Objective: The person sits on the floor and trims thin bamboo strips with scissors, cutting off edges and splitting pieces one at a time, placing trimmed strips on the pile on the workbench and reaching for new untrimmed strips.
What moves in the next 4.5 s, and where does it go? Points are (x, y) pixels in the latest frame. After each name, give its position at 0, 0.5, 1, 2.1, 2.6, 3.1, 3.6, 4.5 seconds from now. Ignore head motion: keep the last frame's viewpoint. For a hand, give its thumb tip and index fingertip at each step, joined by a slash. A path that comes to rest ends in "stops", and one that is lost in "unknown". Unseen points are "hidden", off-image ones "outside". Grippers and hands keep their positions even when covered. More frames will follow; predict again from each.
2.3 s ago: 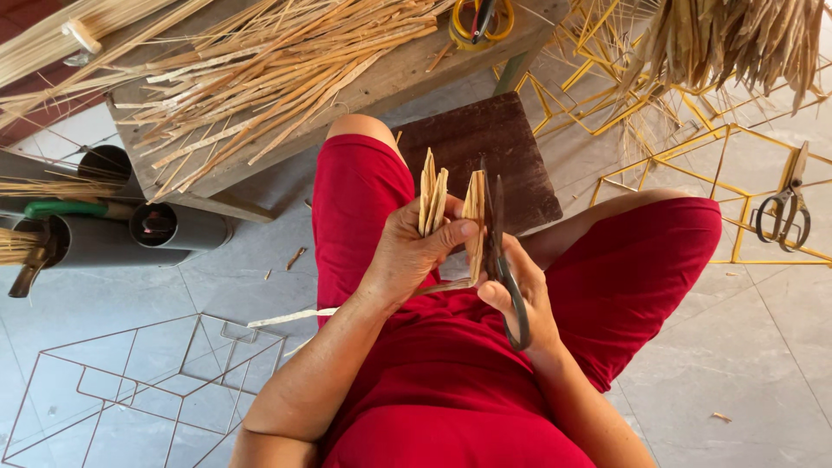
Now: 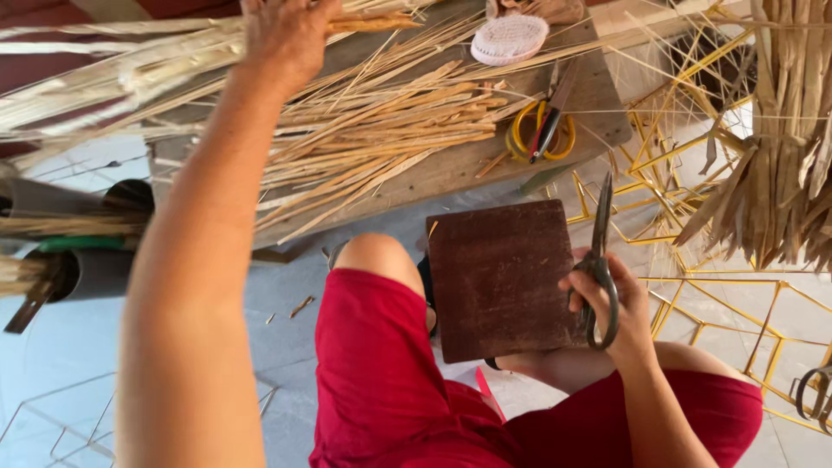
large black scissors: (598, 264) (592, 268) (588, 266) (624, 252) (609, 260) (606, 260) (652, 267) (584, 281)
few long bent bamboo strips: hidden hidden (353, 127) (486, 292) (524, 334) (534, 318) (544, 329) (531, 308)
right hand: (577, 276)/(577, 255) (570, 282)/(572, 261) (566, 276)/(568, 255) (591, 271)/(600, 234) (567, 285)/(581, 252) (565, 270)/(586, 248) (601, 274)/(632, 248) (561, 299)/(574, 259)

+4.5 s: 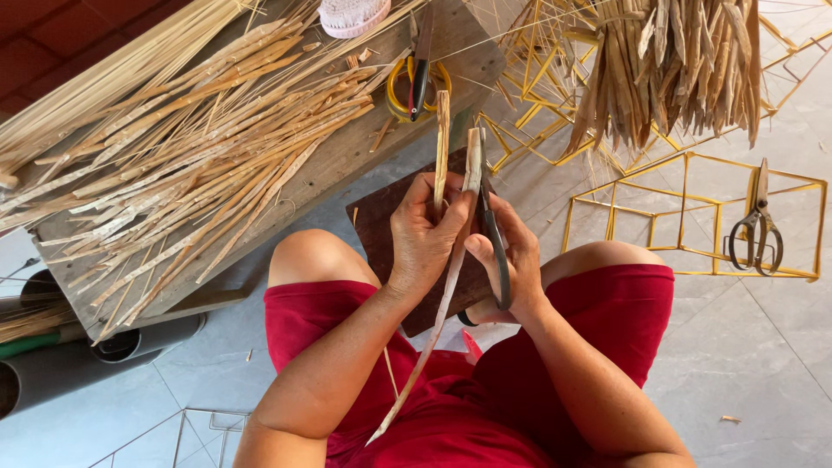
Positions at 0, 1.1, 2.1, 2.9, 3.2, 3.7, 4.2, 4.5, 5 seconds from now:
large black scissors: (487, 214) (505, 203) (488, 218) (506, 210) (559, 177) (553, 171) (526, 185) (500, 197) (472, 219)
few long bent bamboo strips: (449, 257) (457, 253) (449, 264) (448, 265) (461, 268) (479, 279) (446, 287) stops
left hand: (466, 195)/(461, 190) (470, 201)/(487, 186) (466, 193)/(460, 198) (463, 194)/(460, 199) (476, 212)/(481, 209) (499, 241)/(509, 236) (468, 193)/(478, 183) (469, 196)/(470, 192) (450, 181)/(447, 183)
right hand: (468, 239)/(476, 197) (482, 234)/(479, 206) (470, 237)/(468, 211) (481, 222)/(483, 201) (519, 195)/(534, 162) (514, 198)/(525, 163) (490, 213)/(505, 181) (472, 221)/(484, 186) (452, 243)/(459, 202)

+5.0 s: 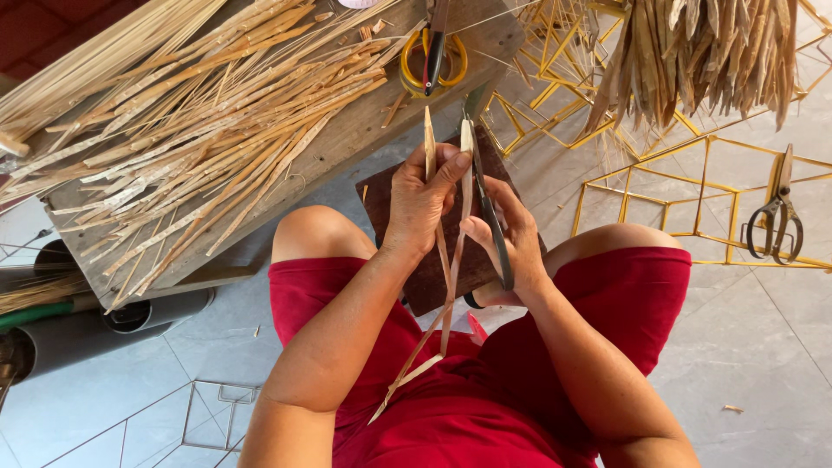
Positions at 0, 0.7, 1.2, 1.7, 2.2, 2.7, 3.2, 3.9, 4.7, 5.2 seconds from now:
large black scissors: (485, 198) (499, 192) (506, 194) (491, 201) (493, 201) (516, 182) (484, 187) (557, 157) (577, 148) (516, 191)
few long bent bamboo strips: (451, 266) (450, 265) (454, 265) (452, 264) (456, 265) (370, 213) (308, 187) (417, 161) (433, 216) (440, 225)
left hand: (464, 158)/(461, 161) (465, 156)/(462, 161) (469, 162)/(471, 153) (472, 166)/(463, 165) (478, 170)/(469, 171) (362, 77)/(362, 90) (333, 82)/(321, 76) (454, 161)/(479, 138) (497, 197)/(498, 178) (485, 167)/(477, 162)
right hand: (464, 222)/(472, 181) (467, 212)/(476, 184) (481, 205)/(484, 182) (466, 213)/(477, 184) (470, 211)/(474, 192) (501, 189)/(492, 181) (464, 194)/(465, 186) (514, 178)/(538, 132) (522, 177)/(548, 135) (488, 207)/(512, 155)

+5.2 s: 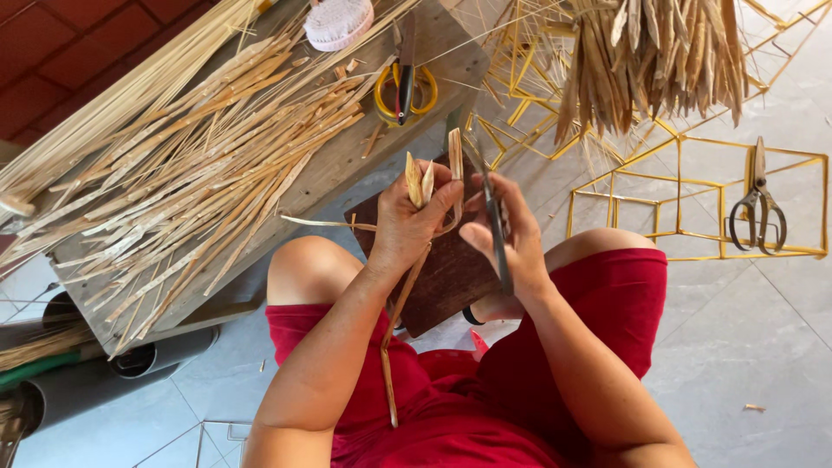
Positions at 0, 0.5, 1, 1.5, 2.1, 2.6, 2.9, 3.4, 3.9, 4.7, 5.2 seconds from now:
large black scissors: (490, 208) (475, 208) (488, 207) (472, 211) (473, 210) (467, 213) (467, 211) (476, 209) (491, 201) (476, 216) (493, 198)
few long bent bamboo strips: (422, 247) (428, 247) (430, 246) (432, 250) (435, 254) (438, 257) (441, 257) (444, 255) (444, 266) (445, 260) (446, 245)
left hand: (459, 188)/(451, 184) (459, 189)/(451, 185) (455, 188)/(449, 188) (458, 192)/(451, 192) (443, 181)/(444, 167) (444, 183)/(440, 180) (446, 182)/(440, 182) (449, 182)/(442, 187) (451, 189)/(464, 189) (452, 178)/(451, 184) (444, 168)/(451, 173)
right hand: (464, 226)/(483, 174) (447, 231)/(468, 186) (457, 225)/(472, 190) (443, 233)/(475, 189) (443, 233)/(476, 187) (438, 235)/(474, 188) (440, 234)/(474, 187) (448, 230)/(465, 196) (468, 230)/(463, 195) (449, 229)/(463, 199) (472, 211)/(471, 199)

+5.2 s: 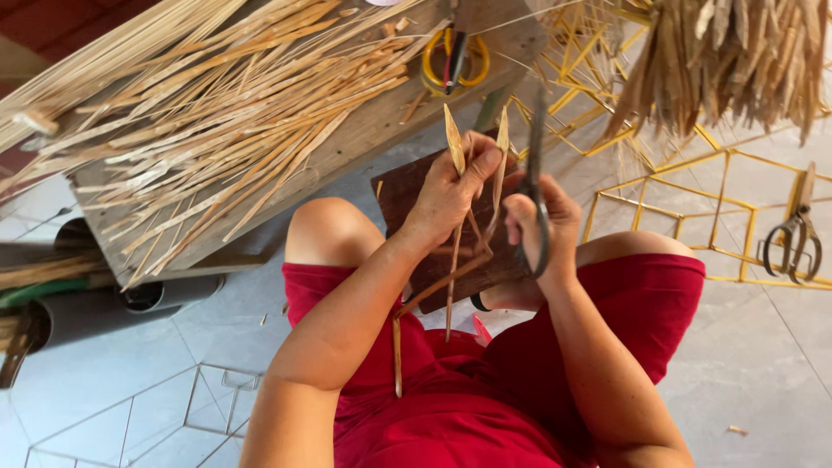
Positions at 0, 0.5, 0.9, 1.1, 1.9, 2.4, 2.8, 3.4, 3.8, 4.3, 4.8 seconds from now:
large black scissors: (534, 185) (532, 184) (503, 191) (527, 178) (482, 197) (467, 208) (511, 202) (507, 210) (506, 210) (504, 203) (520, 190)
few long bent bamboo strips: (468, 227) (349, 160) (465, 195) (473, 202) (447, 186) (436, 203) (359, 138) (223, 25) stops
single pale bamboo strip: hidden hidden hidden hidden hidden hidden hidden hidden hidden (276, 85) (341, 150)
left hand: (490, 146)/(495, 153) (263, 32)/(298, 38) (479, 96)/(496, 87) (483, 113)/(509, 100) (423, 105)/(445, 99) (407, 103)/(430, 104) unknown
right hand: (511, 195)/(510, 183) (503, 197)/(510, 170) (472, 212)/(483, 177) (490, 202)/(499, 179) (468, 212)/(469, 197) (458, 229)/(460, 211) (488, 217)/(490, 202) (488, 228)/(492, 210) (486, 227)/(490, 210) (483, 220)/(487, 201) (491, 211)/(503, 175)

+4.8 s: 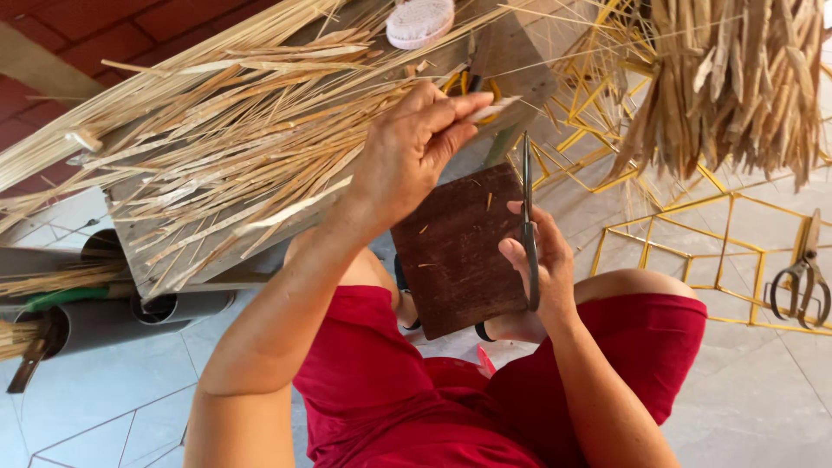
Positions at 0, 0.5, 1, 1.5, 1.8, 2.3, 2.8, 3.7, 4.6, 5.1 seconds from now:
large black scissors: (529, 224) (568, 220) (546, 227) (537, 230) (524, 238) (514, 223) (502, 213) (502, 217) (533, 209) (518, 224)
single pale bamboo strip: (364, 179) (411, 230) (423, 281) (437, 287) (438, 287) (360, 216) (189, 128) hidden hidden hidden
pair of pale bamboo strips: hidden hidden hidden hidden hidden hidden hidden (293, 133) (424, 223) (444, 235)
left hand: (471, 128)/(481, 96) (524, 164)/(526, 155) (527, 192)/(524, 189) (526, 202)/(519, 203) (504, 196)/(502, 195) (361, 114)/(373, 114) (255, 30)/(261, 39) (322, 116)/(318, 111) (487, 178)/(495, 160) (506, 197)/(503, 194)
right hand: (500, 242)/(513, 209) (533, 243)/(551, 200) (515, 246)/(533, 204) (508, 249)/(524, 214) (500, 246)/(513, 219) (492, 233)/(502, 209) (490, 241)/(505, 205) (489, 236)/(502, 204) (514, 238)/(537, 191) (490, 253)/(530, 198)

